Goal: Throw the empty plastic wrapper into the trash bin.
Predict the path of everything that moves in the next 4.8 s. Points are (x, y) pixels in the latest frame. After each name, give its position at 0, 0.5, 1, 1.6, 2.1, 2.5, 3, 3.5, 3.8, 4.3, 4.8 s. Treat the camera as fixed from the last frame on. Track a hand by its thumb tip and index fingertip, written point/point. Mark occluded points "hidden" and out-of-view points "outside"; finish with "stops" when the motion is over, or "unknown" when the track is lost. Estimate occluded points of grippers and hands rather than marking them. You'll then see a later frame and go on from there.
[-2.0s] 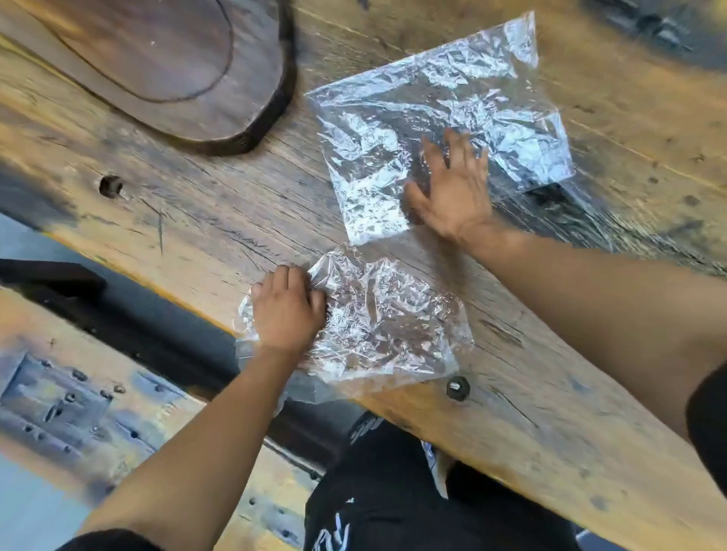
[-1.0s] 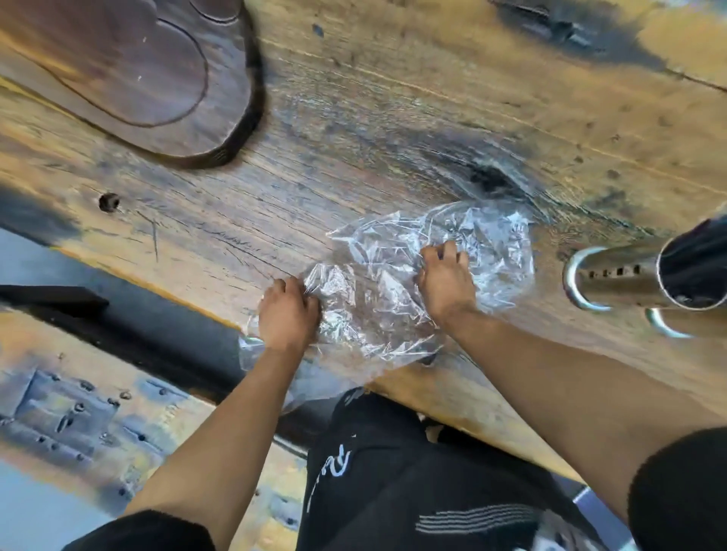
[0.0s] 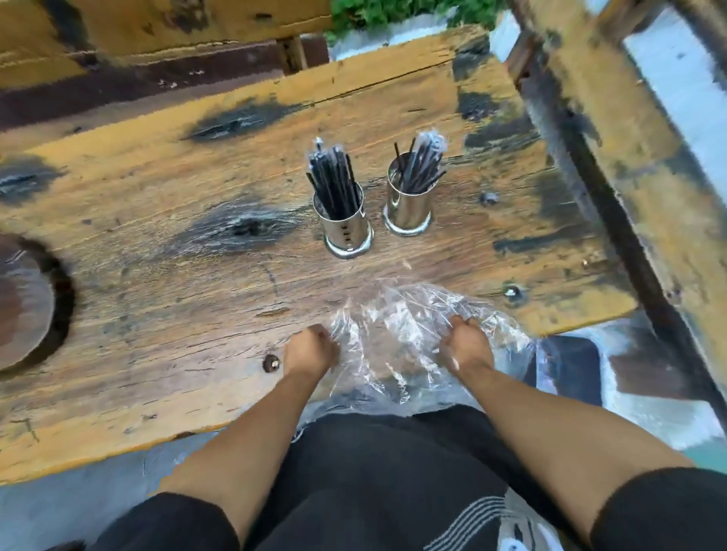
crumpled clear plastic wrapper: (366, 364) (399, 351) (507, 351) (619, 368) (654, 366) (632, 373) (576, 369) (540, 369) (538, 365) (545, 365) (545, 365)
rectangular clear plastic wrapper: (454, 335) (520, 364) (605, 397) (678, 437) (705, 445) (666, 430) (587, 396) (543, 386) (542, 383) (568, 381) (568, 381)
left hand: (325, 339)/(333, 343) (389, 310)/(396, 317) (499, 306)/(496, 311) (622, 333)/(610, 328) (655, 347)/(645, 340) (635, 352)/(632, 348) (573, 353)/(573, 353) (543, 367)/(537, 363) (536, 362)/(532, 358) (566, 353)/(560, 347) (635, 357)/(622, 356)
right hand: (450, 336)/(453, 326) (519, 372)/(525, 358) (613, 404)/(622, 399) (691, 446)/(698, 440) (705, 456)/(700, 450) (667, 433)/(667, 434) (582, 397)/(581, 397) (542, 386)/(550, 386) (534, 382)/(545, 382) (566, 390)/(560, 397) (615, 392)/(602, 400)

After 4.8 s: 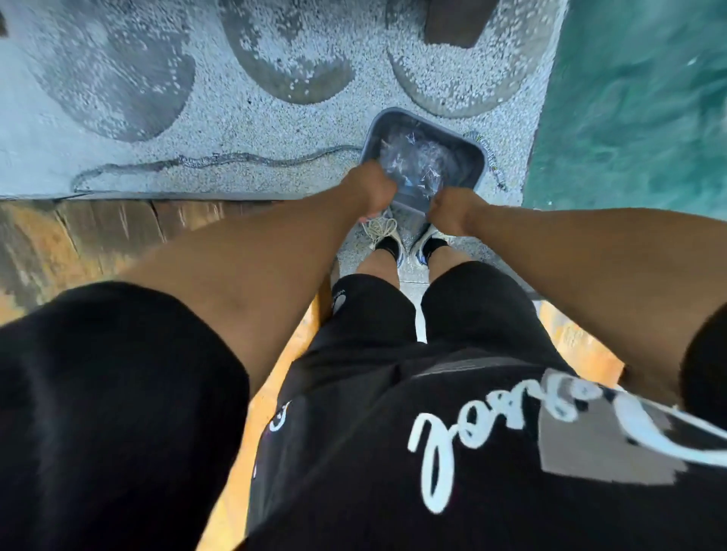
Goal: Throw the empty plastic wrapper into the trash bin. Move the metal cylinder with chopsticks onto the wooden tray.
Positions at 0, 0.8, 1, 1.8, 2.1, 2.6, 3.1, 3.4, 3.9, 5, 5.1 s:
metal cylinder with wrapped brown chopsticks: (106, 454) (106, 454) (106, 454) (106, 454) (106, 454) (106, 454) (106, 454) (111, 447) (96, 464) outside outside
left hand: (393, 183)/(387, 200) (300, 287)/(315, 293) (294, 323)/(311, 323) (263, 472)/(273, 472) (258, 505)/(265, 512) (193, 515)/(198, 510) (138, 518)/(129, 523) (142, 510)/(124, 524) (148, 509)/(123, 530) outside outside
right hand: (432, 212)/(439, 219) (413, 268)/(428, 272) (408, 289)/(423, 290) (284, 397)/(297, 402) (243, 426)/(253, 434) (181, 434)/(186, 400) (144, 458)/(96, 385) (151, 460)/(117, 402) (133, 475)/(112, 425) outside/(170, 511) outside/(183, 519)

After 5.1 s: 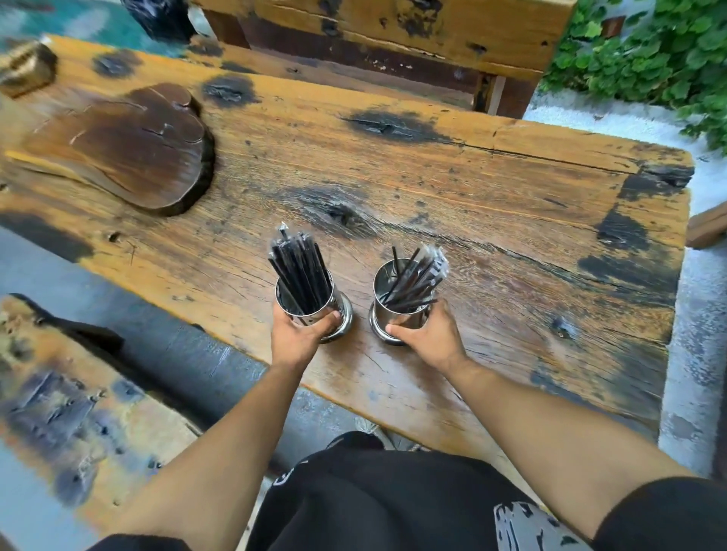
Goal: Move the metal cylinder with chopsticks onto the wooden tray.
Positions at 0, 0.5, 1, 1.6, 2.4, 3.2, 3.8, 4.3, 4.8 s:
perforated metal cylinder full of black chopsticks: (311, 304) (262, 313) (172, 333) (114, 319) (61, 243) outside outside outside outside
metal cylinder with wrapped brown chopsticks: (400, 300) (342, 304) (237, 299) (178, 279) (109, 206) (25, 184) (4, 156) (12, 139) (3, 127)
left hand: (340, 316)/(309, 297) (284, 325)/(250, 302) (196, 343)/(164, 325) (136, 321)/(105, 313) (79, 246)/(55, 237) outside outside outside outside
right hand: (385, 328)/(408, 306) (326, 332)/(356, 300) (225, 326)/(261, 296) (165, 303)/(203, 277) (93, 226)/(134, 211) (20, 204)/(39, 192) (2, 177)/(16, 164) (5, 156)/(27, 146) (1, 145)/(15, 139)

